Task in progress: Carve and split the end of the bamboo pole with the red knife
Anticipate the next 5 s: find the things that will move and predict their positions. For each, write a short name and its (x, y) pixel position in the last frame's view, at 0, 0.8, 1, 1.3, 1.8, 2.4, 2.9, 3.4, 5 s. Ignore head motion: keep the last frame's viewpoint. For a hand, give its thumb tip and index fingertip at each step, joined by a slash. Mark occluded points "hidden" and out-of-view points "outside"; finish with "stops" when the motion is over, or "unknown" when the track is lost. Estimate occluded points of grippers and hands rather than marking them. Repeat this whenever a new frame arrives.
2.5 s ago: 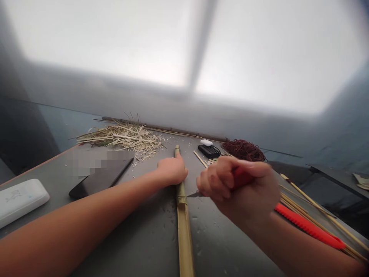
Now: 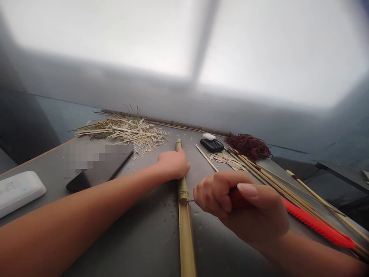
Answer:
bamboo pole: (183, 200) (185, 198) (185, 198) (185, 199) (183, 198) (182, 196) (183, 198) (182, 198) (177, 193)
short red-handled carving knife: (234, 199) (195, 209) (188, 211) (247, 174) (233, 184) (231, 184) (226, 182) hidden (206, 171)
left hand: (187, 163)/(180, 144) (186, 163)/(179, 146) (186, 163)/(179, 146) (187, 163)/(179, 146) (187, 163)/(179, 146) (186, 163)/(180, 147) (187, 163)/(180, 148) (186, 163)/(180, 146) (189, 158)/(182, 160)

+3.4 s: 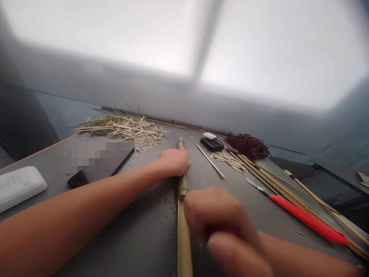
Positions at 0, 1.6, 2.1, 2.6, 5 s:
bamboo pole: (182, 196) (178, 191) (169, 181) (171, 185) hidden
short red-handled carving knife: hidden (209, 168) (194, 178) (196, 184) (183, 182)
left hand: (187, 162)/(181, 145) (189, 157)/(182, 158) (179, 147)/(177, 147) (176, 151)/(174, 148) unknown
right hand: (221, 205)/(219, 224) (219, 139)/(212, 156) (199, 179)/(201, 181) (204, 184)/(194, 186) (181, 184)/(188, 183)

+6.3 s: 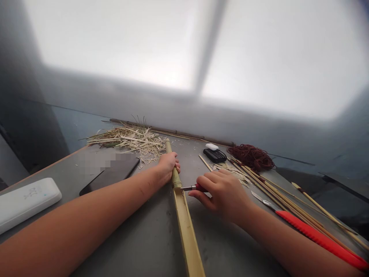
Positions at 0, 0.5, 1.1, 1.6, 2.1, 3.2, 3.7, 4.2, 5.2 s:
bamboo pole: (178, 189) (177, 190) (177, 188) (177, 185) (175, 182) hidden hidden hidden (163, 166)
short red-handled carving knife: (198, 188) (202, 181) (201, 189) stops
long thin bamboo strip: hidden hidden hidden (189, 215) (195, 229) (190, 216) (193, 214) (197, 210) (210, 211)
left hand: (177, 155)/(175, 156) (181, 154)/(177, 155) (177, 150)/(177, 151) (176, 148)/(175, 149) (173, 145)/(171, 147) unknown
right hand: (189, 191)/(202, 192) (200, 179)/(205, 183) (185, 210)/(178, 207) (187, 202)/(183, 202) (189, 200)/(189, 198) (187, 242)/(198, 241) (190, 247)/(198, 246) (193, 267)/(204, 240) outside/(215, 240)

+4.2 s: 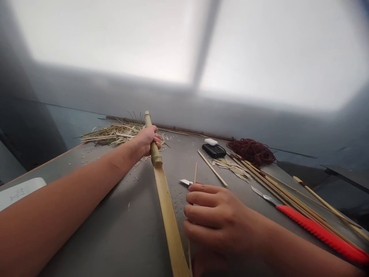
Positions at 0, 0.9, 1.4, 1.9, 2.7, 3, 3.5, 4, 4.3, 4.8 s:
bamboo pole: hidden (159, 163) (153, 153) (137, 141) (148, 134) (143, 126) (160, 146) (157, 135) (155, 135) (155, 137)
long thin bamboo strip: (192, 208) (205, 209) (219, 195) (228, 176) (205, 185) (205, 170) (210, 187) (215, 200) (215, 182) (220, 172)
right hand: (185, 270)/(199, 239) outside/(211, 239) (192, 249)/(217, 214) (196, 188)/(210, 193) (197, 180)/(201, 192) (202, 169)/(207, 181) (212, 184)/(210, 194) (186, 211)/(220, 206) (198, 186)/(212, 189) (215, 170)/(209, 178)

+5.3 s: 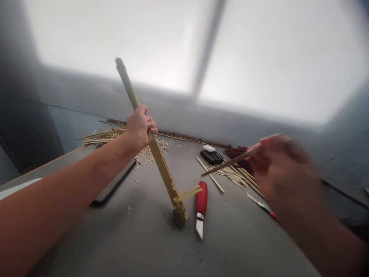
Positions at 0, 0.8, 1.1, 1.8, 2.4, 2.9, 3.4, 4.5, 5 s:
bamboo pole: (152, 142) (155, 139) (154, 138) (156, 141) (151, 139) (115, 117) (142, 144) (172, 158) (171, 169)
long thin bamboo strip: (236, 159) (216, 154) (207, 170) stops
short bamboo splinter: (191, 193) (195, 193) (196, 193) (183, 211) (193, 199) (214, 162) hidden hidden hidden
left hand: (152, 107)/(142, 111) (157, 105)/(147, 108) (158, 104)/(147, 106) (163, 102)/(153, 104) (145, 103)/(138, 108) (107, 95)/(102, 101) (145, 104)/(138, 106) (176, 130)/(176, 133) (173, 146)/(171, 147)
right hand: (267, 136)/(268, 146) (224, 154)/(233, 159) (208, 171)/(213, 174) (183, 216)/(179, 209) (193, 190)/(201, 203) (216, 164)/(215, 173) (168, 144)/(167, 146) (183, 185)/(184, 192) (206, 177)/(207, 162)

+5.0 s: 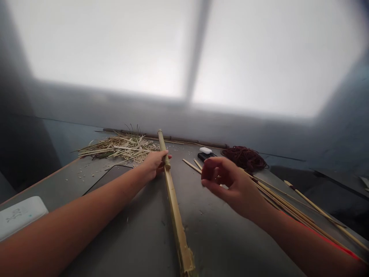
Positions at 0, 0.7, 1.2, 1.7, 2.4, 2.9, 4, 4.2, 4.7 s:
bamboo pole: (169, 175) (169, 157) (168, 162) (187, 116) (180, 122) (189, 119) (187, 117) (187, 118) (185, 119)
short red-handled carving knife: hidden (206, 181) (202, 188) (196, 126) (188, 127) (195, 131) (193, 131) (193, 134) (189, 141)
left hand: (170, 152)/(168, 153) (166, 127)/(168, 130) (164, 135)/(167, 135) (199, 72)/(196, 87) (190, 63)/(187, 87) (207, 64)/(200, 88) (202, 62)/(198, 87) (201, 61)/(197, 86) (199, 62)/(195, 87)
right hand: (202, 182)/(202, 167) (202, 179)/(205, 175) (194, 180)/(189, 178) (196, 124)/(195, 131) (190, 121)/(193, 128) (197, 126)/(199, 131) (194, 129)/(196, 137) (196, 131)/(196, 135) (192, 138)/(193, 144)

